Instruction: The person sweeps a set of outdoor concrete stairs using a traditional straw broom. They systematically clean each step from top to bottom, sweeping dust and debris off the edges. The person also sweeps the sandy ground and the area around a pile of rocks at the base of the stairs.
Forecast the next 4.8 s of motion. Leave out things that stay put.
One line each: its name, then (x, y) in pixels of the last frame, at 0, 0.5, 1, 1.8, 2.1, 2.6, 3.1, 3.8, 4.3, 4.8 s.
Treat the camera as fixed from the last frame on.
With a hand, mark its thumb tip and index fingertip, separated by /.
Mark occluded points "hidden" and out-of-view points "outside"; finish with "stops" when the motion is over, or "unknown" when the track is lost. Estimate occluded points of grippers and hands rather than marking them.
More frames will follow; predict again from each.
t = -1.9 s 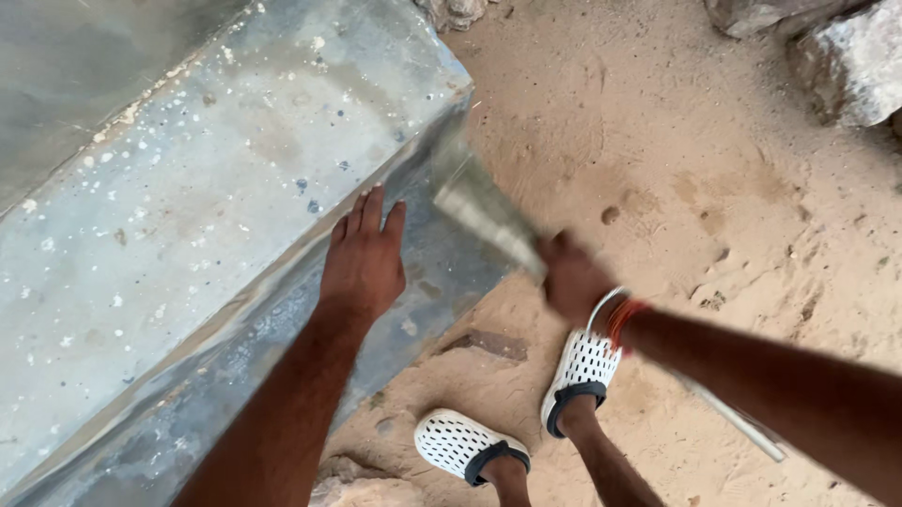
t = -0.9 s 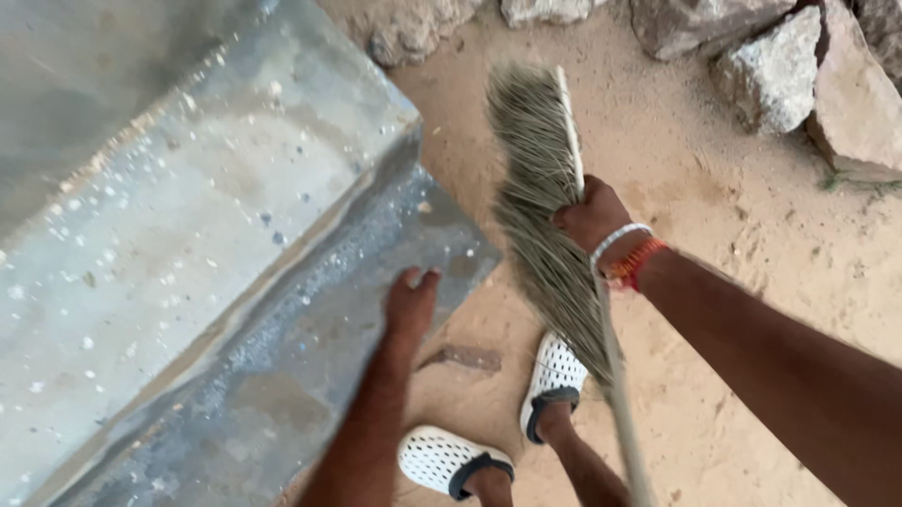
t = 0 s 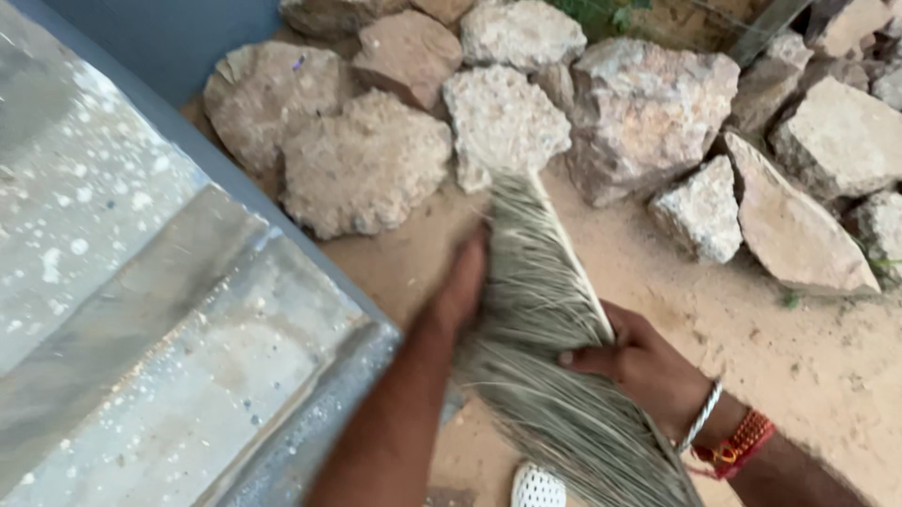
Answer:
straw broom: (552, 345) (580, 309) (473, 277) outside outside outside outside outside outside outside
left hand: (471, 211)/(477, 199) (459, 175)/(480, 173) (426, 295)/(394, 281) outside outside outside outside outside outside outside
right hand: (570, 360)/(553, 320) (598, 351)/(600, 320) (519, 385)/(483, 302) outside outside outside outside outside outside outside

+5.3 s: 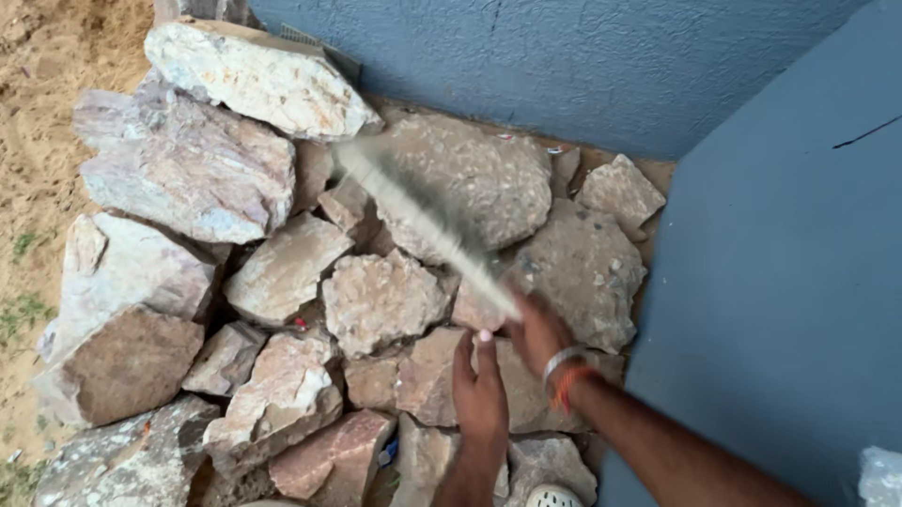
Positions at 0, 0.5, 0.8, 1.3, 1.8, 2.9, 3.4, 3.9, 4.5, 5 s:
straw broom: (451, 242) (447, 223) (471, 241) (427, 241) (491, 216) (506, 261) (551, 285) (575, 272) (545, 263) (496, 292)
left hand: (483, 339)/(472, 331) (453, 292)/(433, 257) (448, 285)/(437, 245) (468, 275)/(471, 290) (457, 305)/(454, 256) (491, 301)/(497, 262) (509, 312)/(536, 298) (553, 303)/(566, 293) (505, 304)/(530, 285) (450, 339)/(480, 317)
right hand: (512, 325)/(510, 286) (513, 275)/(503, 241) (519, 305)/(507, 283) (518, 325)/(496, 273) (633, 328)/(587, 273) (631, 279)/(605, 248) (678, 271)/(607, 212) (702, 296)/(632, 243) (692, 280)/(627, 228) (654, 344)/(581, 310)

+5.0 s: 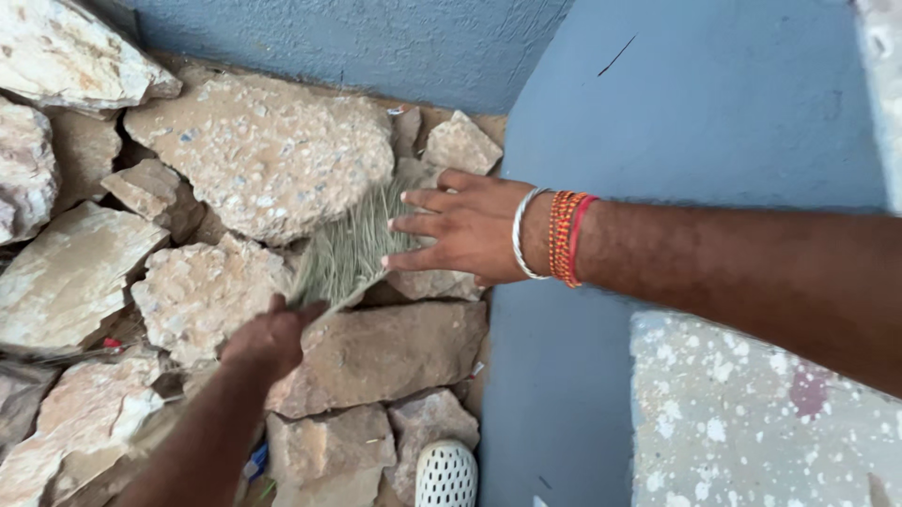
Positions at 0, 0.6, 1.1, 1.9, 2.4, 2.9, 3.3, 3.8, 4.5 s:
straw broom: (335, 263) (280, 279) (276, 275) (246, 193) (341, 238) (279, 321) (268, 387) outside (75, 361)
left hand: (285, 333)/(325, 297) (246, 356)/(285, 313) (224, 368)/(262, 310) (252, 264)/(249, 225) (289, 326)/(324, 280) (209, 435)/(232, 365) (222, 467)/(240, 400) (124, 445)/(50, 458) (192, 433)/(138, 416)
right hand: (478, 280)/(379, 261) (366, 329)/(260, 300) (359, 321)/(276, 286) (344, 308)/(278, 275) (387, 316)/(362, 307) (380, 338)/(318, 306) (265, 344)/(205, 323) (111, 335)/(35, 327) (176, 325)/(128, 321)

